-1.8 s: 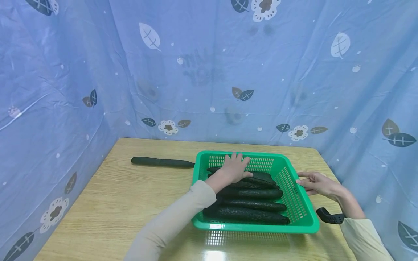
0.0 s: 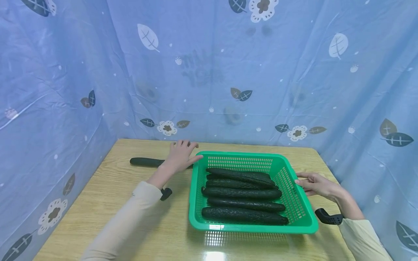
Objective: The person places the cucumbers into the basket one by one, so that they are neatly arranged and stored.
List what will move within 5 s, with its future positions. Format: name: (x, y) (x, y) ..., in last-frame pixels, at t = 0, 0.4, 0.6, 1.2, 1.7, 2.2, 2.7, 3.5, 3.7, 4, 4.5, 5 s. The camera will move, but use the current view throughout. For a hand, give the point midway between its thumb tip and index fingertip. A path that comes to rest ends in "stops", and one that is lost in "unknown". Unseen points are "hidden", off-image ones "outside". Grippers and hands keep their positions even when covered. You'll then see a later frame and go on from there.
long dark green cucumber: (161, 163) (161, 163) (161, 163) (161, 163) (161, 163) (161, 163) (160, 157) (160, 147) (163, 146) (167, 146) (180, 146) (200, 145)
left hand: (201, 152) (187, 153) (181, 154) (171, 159) (170, 162) (170, 162) (169, 154) (169, 144) (171, 143) (176, 142) (190, 143) (210, 143)

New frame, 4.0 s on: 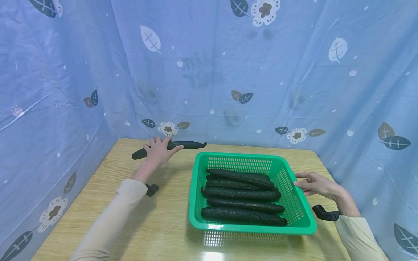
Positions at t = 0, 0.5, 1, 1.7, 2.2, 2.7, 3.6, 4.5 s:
long dark green cucumber: (168, 146) (181, 146) (201, 146) (228, 154) (238, 162) (242, 172) hidden (242, 189)
left hand: (177, 143) (191, 144) (210, 144) (238, 152) (248, 158) (252, 168) unknown

